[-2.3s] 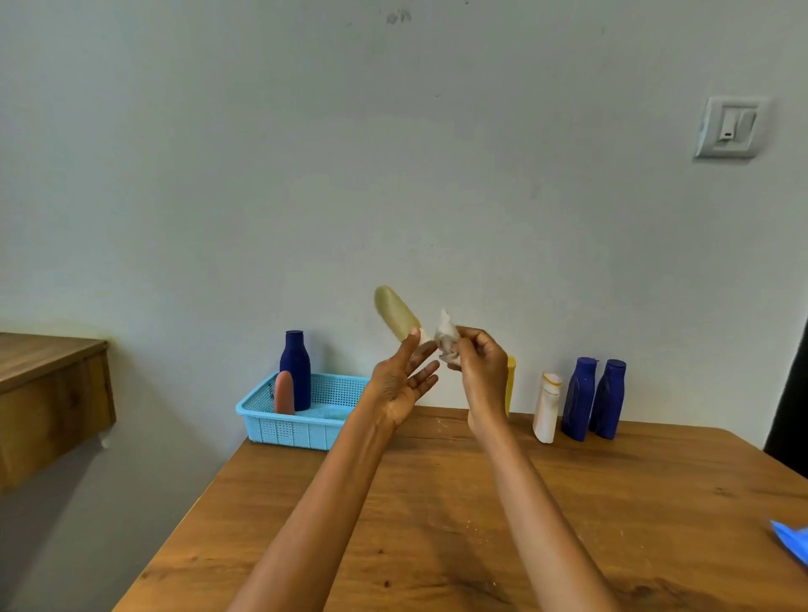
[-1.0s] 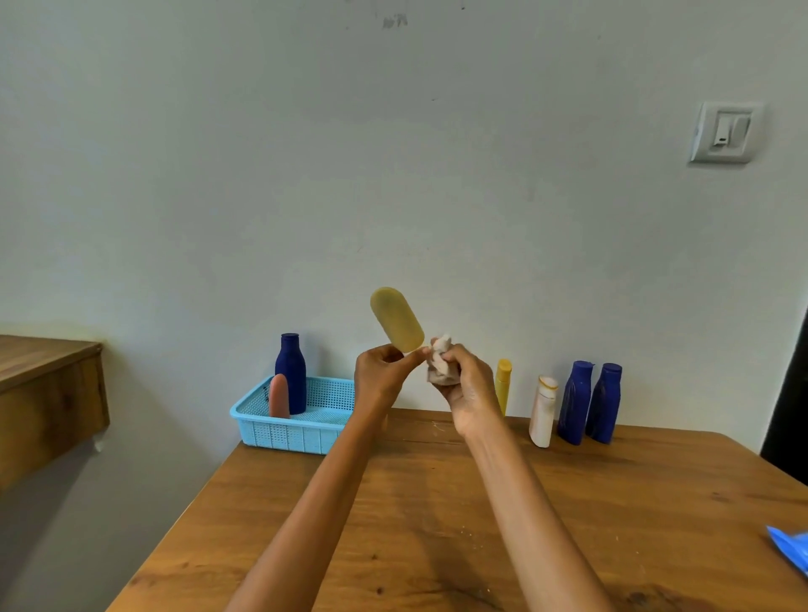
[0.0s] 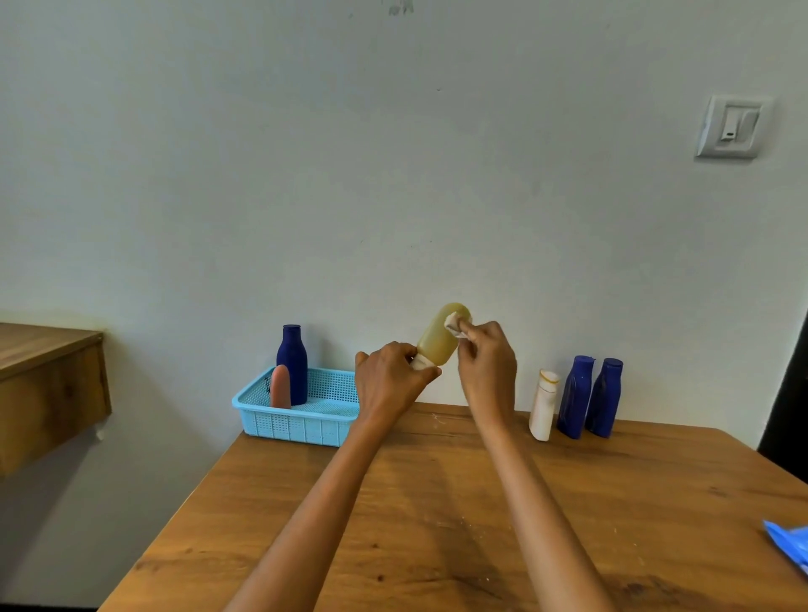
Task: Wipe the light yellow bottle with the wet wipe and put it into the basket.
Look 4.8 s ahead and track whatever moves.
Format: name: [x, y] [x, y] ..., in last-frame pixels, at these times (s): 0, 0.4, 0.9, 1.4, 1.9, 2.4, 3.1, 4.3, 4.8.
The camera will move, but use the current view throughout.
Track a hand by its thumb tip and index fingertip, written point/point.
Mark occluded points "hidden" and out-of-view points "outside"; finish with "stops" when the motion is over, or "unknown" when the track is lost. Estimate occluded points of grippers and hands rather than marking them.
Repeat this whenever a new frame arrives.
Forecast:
light yellow bottle with white cap: [441, 337] [440, 343] [433, 336] [430, 336] [428, 332] [434, 335] [431, 333] [400, 315] [347, 342]
white wet wipe: [454, 324] [467, 325] [424, 352] [439, 337] [442, 327] [480, 329] [455, 338] [434, 360] [420, 375]
left hand: [438, 358]/[419, 357] [433, 364]/[415, 359] [429, 351]/[409, 363] [422, 350]/[424, 366] [418, 338]/[424, 351] [421, 344]/[449, 369] [425, 344]/[434, 368] [414, 342]/[406, 348] [369, 367]/[350, 368]
right hand: [462, 335]/[461, 314] [467, 333]/[473, 312] [428, 354]/[430, 359] [450, 342]/[445, 331] [447, 335]/[448, 318] [487, 328]/[490, 312] [461, 328]/[454, 318] [438, 347]/[429, 348] [429, 369]/[416, 363]

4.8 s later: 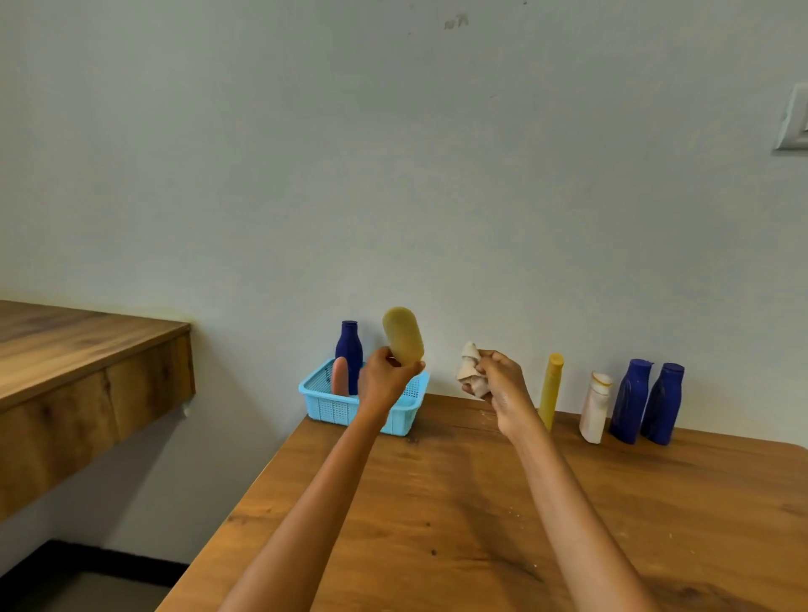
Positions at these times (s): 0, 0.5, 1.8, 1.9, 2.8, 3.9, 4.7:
light yellow bottle with white cap: [403, 337] [312, 345] [329, 355] [333, 358] [363, 382] [350, 379] [353, 376]
white wet wipe: [471, 370] [428, 381] [412, 465] stops
left hand: [423, 361]/[405, 361] [331, 367]/[310, 365] [337, 377]/[323, 354] [339, 380]/[329, 352] [340, 383]/[343, 356] [325, 376]/[328, 355] [459, 395]/[457, 372]
right hand: [480, 364]/[468, 359] [434, 373]/[423, 374] [339, 349]/[353, 320] [328, 348]/[339, 315] [355, 380]/[363, 363] [340, 376]/[350, 359] [502, 392]/[505, 396]

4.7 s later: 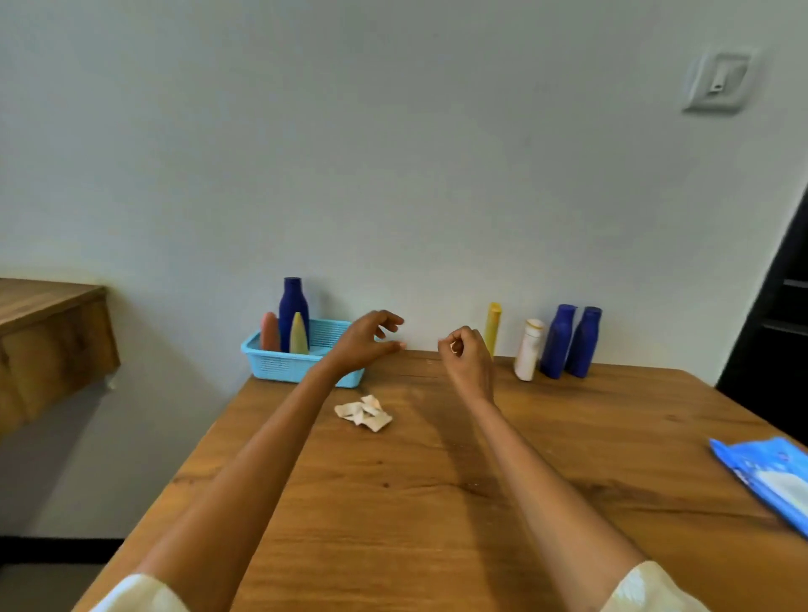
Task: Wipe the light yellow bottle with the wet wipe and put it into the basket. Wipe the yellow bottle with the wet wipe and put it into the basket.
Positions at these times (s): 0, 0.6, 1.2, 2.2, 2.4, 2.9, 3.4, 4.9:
white wet wipe: [365, 413] [365, 413] [365, 413] [419, 337] [389, 312] [383, 303] [359, 308] [397, 317]
tall yellow bottle: [491, 329] [487, 341] [421, 321] [359, 347] [358, 349] [373, 349] [374, 347] [386, 331]
left hand: [404, 345]/[402, 323] [496, 321]/[483, 306] [429, 298]/[422, 282] [345, 308]/[350, 301] [345, 302]/[362, 306] [359, 303]/[369, 287] [354, 295]/[361, 279] [368, 288]/[361, 271]
right hand: [444, 340]/[447, 343] [505, 306]/[506, 294] [421, 368]/[414, 369] [435, 330]/[422, 326] [399, 295]/[397, 296] [382, 295]/[382, 290] [364, 293]/[368, 285] [395, 297]/[394, 289]

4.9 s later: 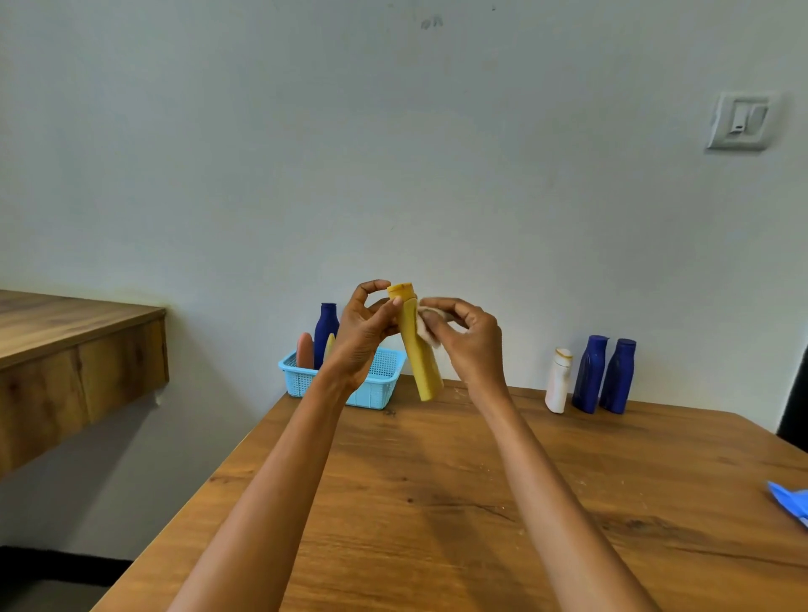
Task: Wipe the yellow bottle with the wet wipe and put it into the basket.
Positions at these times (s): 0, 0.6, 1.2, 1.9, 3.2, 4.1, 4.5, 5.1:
white wet wipe: [427, 327] [418, 339] [432, 352] [433, 381] [428, 324] [432, 351] [443, 341] [449, 342]
tall yellow bottle: [417, 343] [403, 332] [400, 330] [403, 334] [425, 355] [415, 369] [430, 356] [431, 381]
left hand: [401, 301]/[395, 287] [386, 293]/[372, 284] [378, 294]/[361, 281] [385, 297]/[373, 280] [415, 313]/[420, 300] [416, 324]/[422, 323] [423, 316]/[424, 305] [438, 342]/[437, 330]
right hand: [425, 310]/[424, 303] [413, 322]/[424, 312] [423, 333]/[427, 333] [420, 357]/[423, 360] [426, 308]/[427, 298] [423, 339]/[423, 331] [442, 327]/[438, 322] [448, 327]/[445, 322]

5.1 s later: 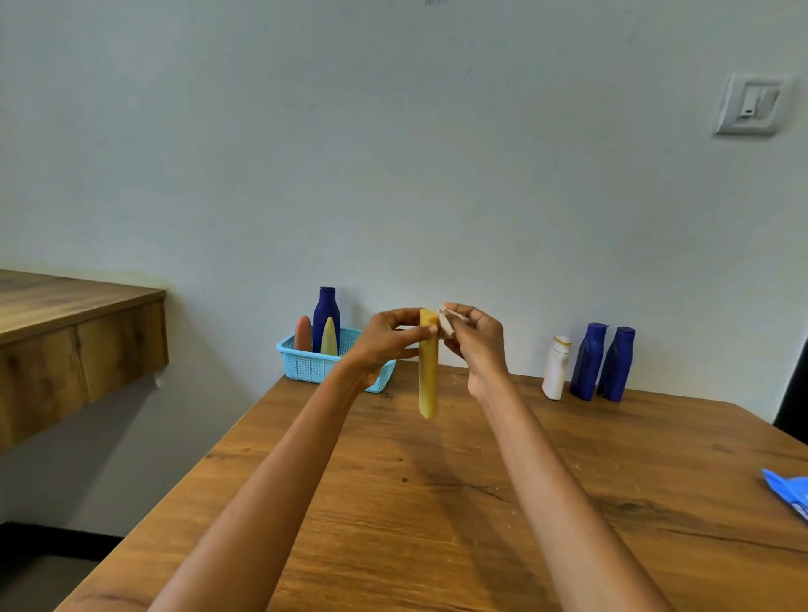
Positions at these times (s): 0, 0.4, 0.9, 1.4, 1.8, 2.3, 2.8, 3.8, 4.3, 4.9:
white wet wipe: [446, 324] [443, 363] [445, 387] [460, 360] [457, 354] [445, 352] [451, 362] [453, 335] [449, 340] [450, 353]
tall yellow bottle: [428, 363] [416, 329] [425, 345] [423, 378] [429, 378] [424, 381] [424, 389] [439, 364] [437, 357] [428, 354]
left hand: [436, 325]/[435, 313] [407, 296]/[403, 281] [428, 313]/[410, 293] [439, 350]/[408, 328] [446, 343]/[422, 334] [436, 353]/[425, 347] [441, 359]/[434, 345] [433, 323]/[438, 317] [428, 318]/[432, 310] [420, 318]/[417, 309]
right hand: [446, 310]/[443, 305] [443, 353]/[435, 352] [444, 368]/[436, 388] [460, 347]/[456, 360] [458, 341]/[456, 345] [444, 341]/[445, 350] [442, 345]/[440, 350] [445, 321]/[447, 338] [440, 324]/[443, 336] [437, 342]/[446, 355]

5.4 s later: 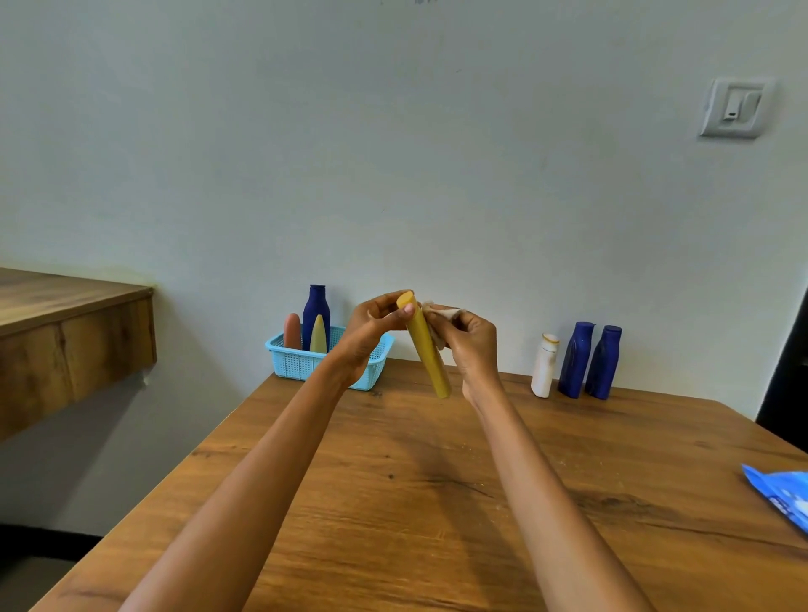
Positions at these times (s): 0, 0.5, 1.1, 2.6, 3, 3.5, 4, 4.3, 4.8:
white wet wipe: [438, 322] [436, 334] [440, 335] [413, 341] [418, 368] [443, 346] [449, 326] [449, 371] [431, 330]
tall yellow bottle: [425, 344] [418, 336] [424, 341] [406, 341] [393, 334] [429, 362] [430, 358] [428, 353] [416, 342]
left hand: [416, 307]/[418, 297] [407, 304]/[405, 288] [415, 311]/[411, 294] [410, 304]/[393, 304] [392, 297]/[378, 298] [430, 335]/[429, 313] [420, 332]/[423, 306] [420, 330]/[420, 302] [408, 321]/[403, 294]
right hand: [429, 310]/[429, 309] [429, 318]/[427, 321] [434, 317]/[432, 318] [413, 325]/[417, 319] [416, 351]/[414, 350] [436, 330]/[432, 334] [439, 318]/[432, 319] [449, 356]/[446, 370] [423, 320]/[423, 321]

